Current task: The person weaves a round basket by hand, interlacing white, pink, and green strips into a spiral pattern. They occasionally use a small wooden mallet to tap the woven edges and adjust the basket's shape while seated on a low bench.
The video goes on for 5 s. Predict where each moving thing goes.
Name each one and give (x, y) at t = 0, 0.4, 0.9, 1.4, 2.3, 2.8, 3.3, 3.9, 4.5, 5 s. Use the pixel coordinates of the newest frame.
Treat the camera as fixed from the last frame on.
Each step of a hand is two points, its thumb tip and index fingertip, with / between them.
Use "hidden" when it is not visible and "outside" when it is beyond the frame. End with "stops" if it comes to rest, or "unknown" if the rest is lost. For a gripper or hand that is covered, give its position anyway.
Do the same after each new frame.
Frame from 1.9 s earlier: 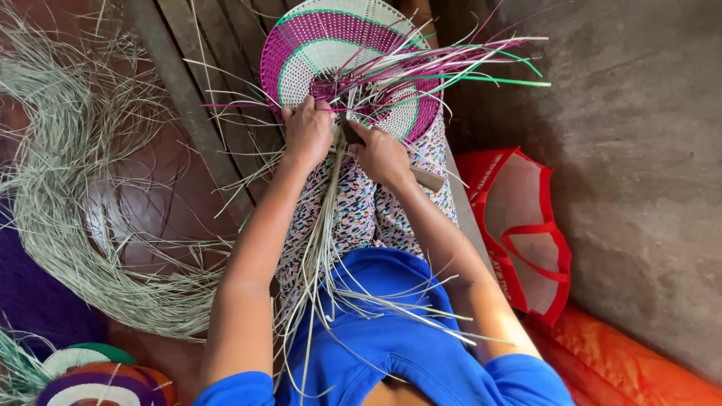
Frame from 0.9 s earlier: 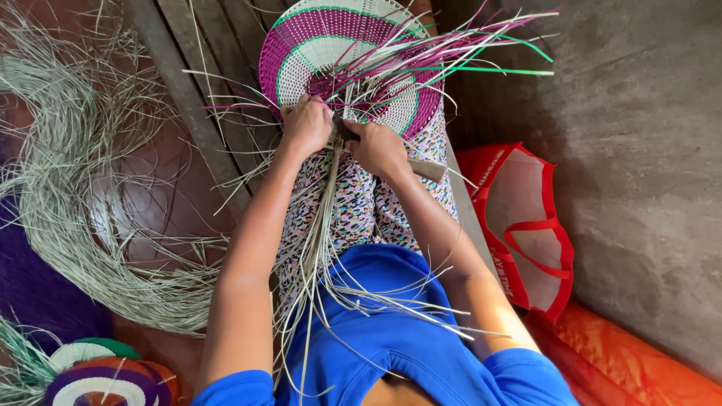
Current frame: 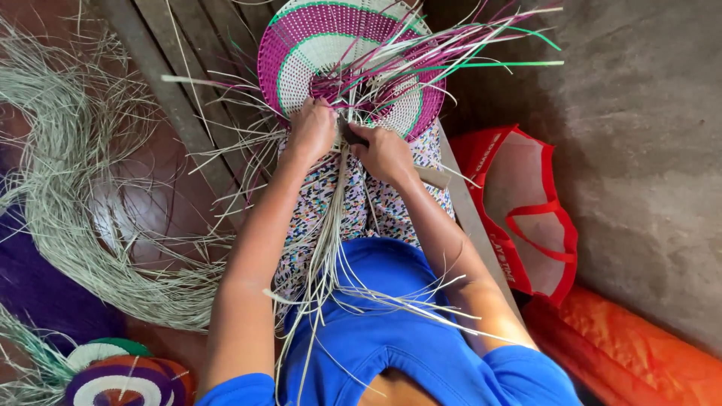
knife with wooden handle: (394, 156) (393, 158) (394, 160) (394, 159) (390, 154) (424, 137) (250, 50) (199, 60) (203, 76) (203, 76)
left hand: (335, 115)/(324, 108) (336, 117)/(329, 111) (337, 119)/(328, 117) (340, 118)/(333, 116) (317, 96)/(313, 98) (283, 71)/(244, 34) (249, 115)/(247, 111) (211, 90)/(186, 76) (257, 142)/(255, 128) (342, 152)/(335, 150)
right hand: (353, 149)/(348, 128) (353, 148)/(347, 128) (355, 147)/(348, 127) (358, 139)/(349, 127) (354, 140)/(347, 127) (427, 107)/(422, 103) (378, 117)/(379, 112) (380, 149)/(377, 151) (351, 157)/(358, 156) (379, 172)/(377, 170)

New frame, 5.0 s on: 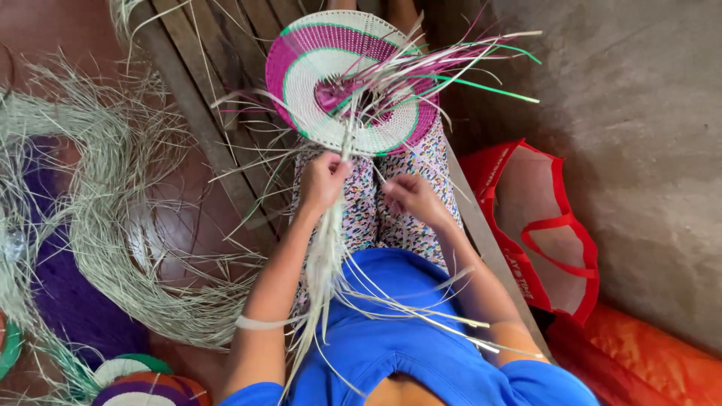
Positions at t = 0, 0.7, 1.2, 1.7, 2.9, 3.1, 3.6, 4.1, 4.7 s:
round woven basket piece with white, pink and green strips: (352, 83) (381, 32) (399, 48) (405, 62) (409, 89) (428, 112) (480, 61) outside (383, 45)
left hand: (352, 166)/(346, 164) (365, 170)/(357, 168) (380, 174)/(374, 171) (370, 107)/(394, 108) outside (383, 66)/(349, 10) (399, 155)/(409, 126) (293, 21)/outside (331, 184)/(330, 174)
right hand: (386, 184)/(385, 182) (399, 101)/(425, 66) (497, 30)/(474, 39) (485, 24)/(460, 48) (435, 77)/(426, 102) (451, 79)/(437, 100) (555, 4)/(552, 14) outside outside/(369, 3)

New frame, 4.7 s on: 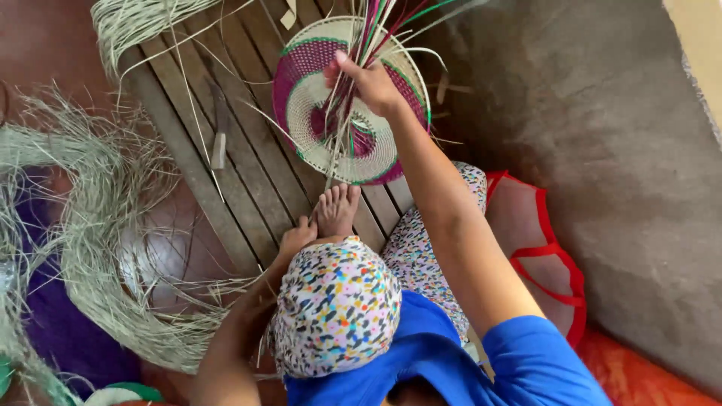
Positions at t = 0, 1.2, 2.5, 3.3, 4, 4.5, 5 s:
round woven basket piece with white, pink and green strips: (351, 101) (355, 119) (339, 108) stops
left hand: (316, 234)/(314, 223) (289, 121)/(287, 121) (202, 15)/(210, 10) (325, 143)/(329, 132) (323, 211)/(324, 201) (314, 152)/(310, 155) (313, 193)/(313, 195)
right hand: (338, 55)/(330, 70) (411, 161)/(420, 147) (436, 58)/(441, 66) (362, 158)/(365, 164) (328, 163)/(323, 165) (332, 166)/(329, 171) (327, 163)/(331, 169)

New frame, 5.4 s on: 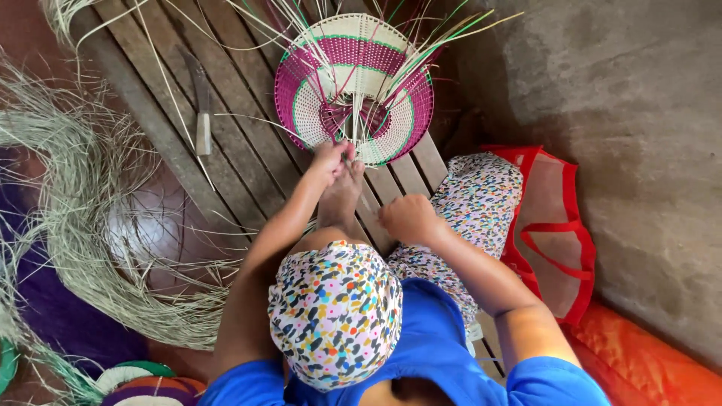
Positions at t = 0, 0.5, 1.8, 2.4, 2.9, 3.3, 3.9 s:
left hand: (344, 137)/(353, 151) (348, 166)/(340, 177) (351, 143)/(359, 152) (364, 154)/(343, 158) (344, 148)/(343, 135) (372, 141)/(362, 134) (380, 132)/(380, 130)
right hand: (379, 221)/(389, 222) (343, 152)/(342, 159) (365, 201)/(375, 201) (366, 158)/(360, 152) (377, 226)/(368, 214) (418, 258)/(413, 234) (381, 138)/(359, 155)

